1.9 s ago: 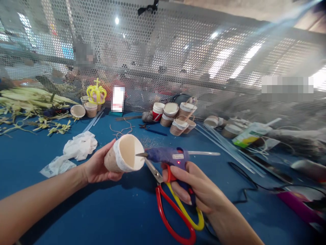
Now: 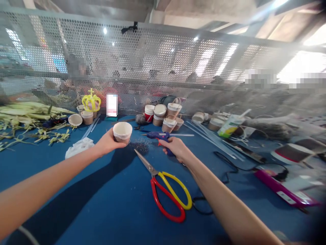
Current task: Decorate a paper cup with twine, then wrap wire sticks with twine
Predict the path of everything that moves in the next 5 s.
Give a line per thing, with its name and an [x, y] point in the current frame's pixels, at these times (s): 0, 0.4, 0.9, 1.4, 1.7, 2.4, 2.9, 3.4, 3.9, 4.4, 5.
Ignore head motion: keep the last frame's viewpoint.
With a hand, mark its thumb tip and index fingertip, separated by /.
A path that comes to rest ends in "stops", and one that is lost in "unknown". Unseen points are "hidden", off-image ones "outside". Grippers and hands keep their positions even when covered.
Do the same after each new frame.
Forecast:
twine-wrapped paper cup with lace trim: [122, 133] [136, 127] [136, 129] [132, 127] [123, 140] [120, 143] stops
blue hot glue gun: [160, 137] [155, 144] [153, 146] [160, 137] [165, 130] [159, 147] [159, 148] [159, 148] [159, 149] [157, 149] [159, 146]
left hand: [127, 144]/[125, 129] [138, 136]/[134, 125] [135, 135]/[134, 121] [134, 134]/[132, 122] [119, 145]/[130, 136] [113, 143]/[120, 139] [113, 145]/[119, 140] [114, 146]/[120, 141] [115, 147]/[121, 140] [115, 146]/[120, 139] [112, 145]/[120, 141]
right hand: [158, 140]/[163, 145] [157, 146]/[160, 149] [158, 147]/[159, 150] [162, 139]/[161, 145] [162, 137]/[162, 142] [154, 151]/[150, 153] [152, 151]/[150, 153] [153, 157]/[152, 154] [153, 158]/[150, 153] [154, 158]/[152, 156] [151, 151]/[154, 161]

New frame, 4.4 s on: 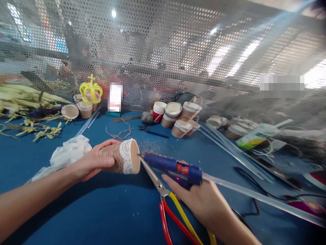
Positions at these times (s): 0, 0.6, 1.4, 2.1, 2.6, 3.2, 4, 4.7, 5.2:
twine-wrapped paper cup with lace trim: [121, 157] [121, 160] [122, 161] [121, 160] [122, 164] [122, 162] [124, 151] [122, 171] [123, 155]
blue hot glue gun: [174, 168] [178, 163] [179, 163] [178, 164] [175, 165] [173, 173] [190, 155] [178, 161] [197, 145]
left hand: [114, 161]/[122, 147] [109, 160]/[122, 151] [112, 165]/[123, 150] [112, 166]/[123, 148] [113, 166]/[124, 152] [114, 167]/[122, 148] [113, 150]/[122, 141] [116, 149]/[127, 183] [122, 170]/[129, 150]
right hand: [170, 183]/[165, 177] [165, 171]/[167, 183] [166, 174]/[183, 194] [166, 175]/[174, 192] [164, 176]/[181, 195] [164, 184]/[176, 202] [180, 164]/[174, 174] [168, 171]/[166, 172] [183, 157]/[187, 165]

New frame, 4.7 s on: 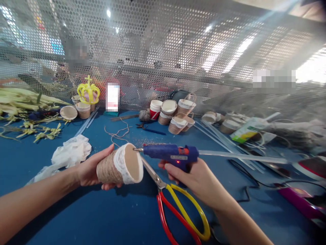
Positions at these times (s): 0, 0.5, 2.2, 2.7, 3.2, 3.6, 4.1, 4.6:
twine-wrapped paper cup with lace trim: [121, 165] [121, 150] [138, 129] stops
blue hot glue gun: [172, 154] [188, 138] [166, 150] [165, 150] [165, 150] [165, 151] [172, 165] [172, 165]
thin metal wire: hidden hidden hidden hidden hidden [93, 112] [105, 131] [121, 144]
left hand: [115, 145]/[126, 176] [121, 164]/[127, 147] unknown
right hand: [163, 163]/[162, 165] [176, 149]/[181, 157] [173, 150]/[173, 151] [170, 150]/[170, 152] [170, 150]/[170, 153] [170, 149]/[171, 151] [189, 128]/[175, 126] [188, 153]/[180, 150]

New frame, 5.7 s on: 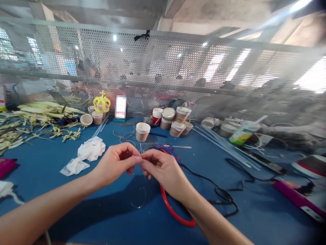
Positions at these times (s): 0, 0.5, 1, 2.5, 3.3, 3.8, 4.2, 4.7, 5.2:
thin metal wire: [143, 187] [143, 189] [142, 193] [149, 179] [139, 156] [135, 154] [136, 154] [133, 152] [133, 152]
left hand: [142, 157]/[137, 159] [143, 155]/[137, 158] [143, 157]/[138, 160] [144, 145]/[138, 147] [134, 135]/[131, 138] [131, 131]/[127, 134] [129, 130]/[126, 132] [124, 125]/[122, 128] [126, 126]/[122, 129]
right hand: [139, 160]/[139, 162] [137, 165]/[140, 170] [138, 166]/[139, 166] [149, 159]/[134, 168] [142, 167]/[142, 174] [141, 169]/[139, 174] [140, 168]/[140, 174] [139, 171]/[136, 178] [139, 167]/[138, 179]

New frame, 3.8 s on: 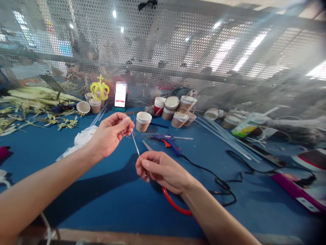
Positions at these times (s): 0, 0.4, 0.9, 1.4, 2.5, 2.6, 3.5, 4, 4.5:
thin metal wire: [136, 145] [136, 145] [133, 143] [133, 143] [133, 143] [134, 142] [139, 142] [147, 152] [111, 151]
left hand: [131, 119]/[127, 122] [129, 117]/[126, 120] [124, 112]/[121, 115] [126, 113]/[122, 116] [127, 114]/[121, 117] [126, 114]/[121, 117] [126, 114]/[123, 102] [140, 150]/[142, 156] [136, 154]/[137, 157]
right hand: [142, 161]/[139, 166] [141, 160]/[140, 166] [140, 163]/[136, 170] [140, 159]/[138, 171] [138, 161]/[140, 172] [138, 160]/[141, 171] [144, 150]/[142, 157] [154, 134]/[152, 132] [137, 118]/[141, 106]

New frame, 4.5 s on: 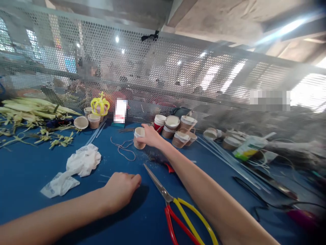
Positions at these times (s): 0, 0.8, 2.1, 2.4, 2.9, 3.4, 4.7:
twine-wrapped paper cup with lace trim: [140, 138] [123, 133] stops
thin metal wire: [107, 178] [108, 176] hidden hidden [155, 194] [131, 212] [118, 212]
blue-handled cutting pliers: [155, 143] [148, 139] [178, 176] [183, 173] [175, 175] [164, 189] [161, 191]
left hand: [136, 183]/[137, 187] [136, 181]/[138, 185] [163, 196]/[150, 195] [153, 182]/[155, 190] [155, 194]/[149, 203] [154, 180]/[148, 188] [152, 188]/[148, 191]
right hand: [137, 138]/[141, 124] [148, 138]/[148, 135] [181, 189]/[158, 168] [168, 182]/[162, 170] [158, 186]/[157, 177] [155, 195]/[153, 182] [156, 194]/[155, 185]

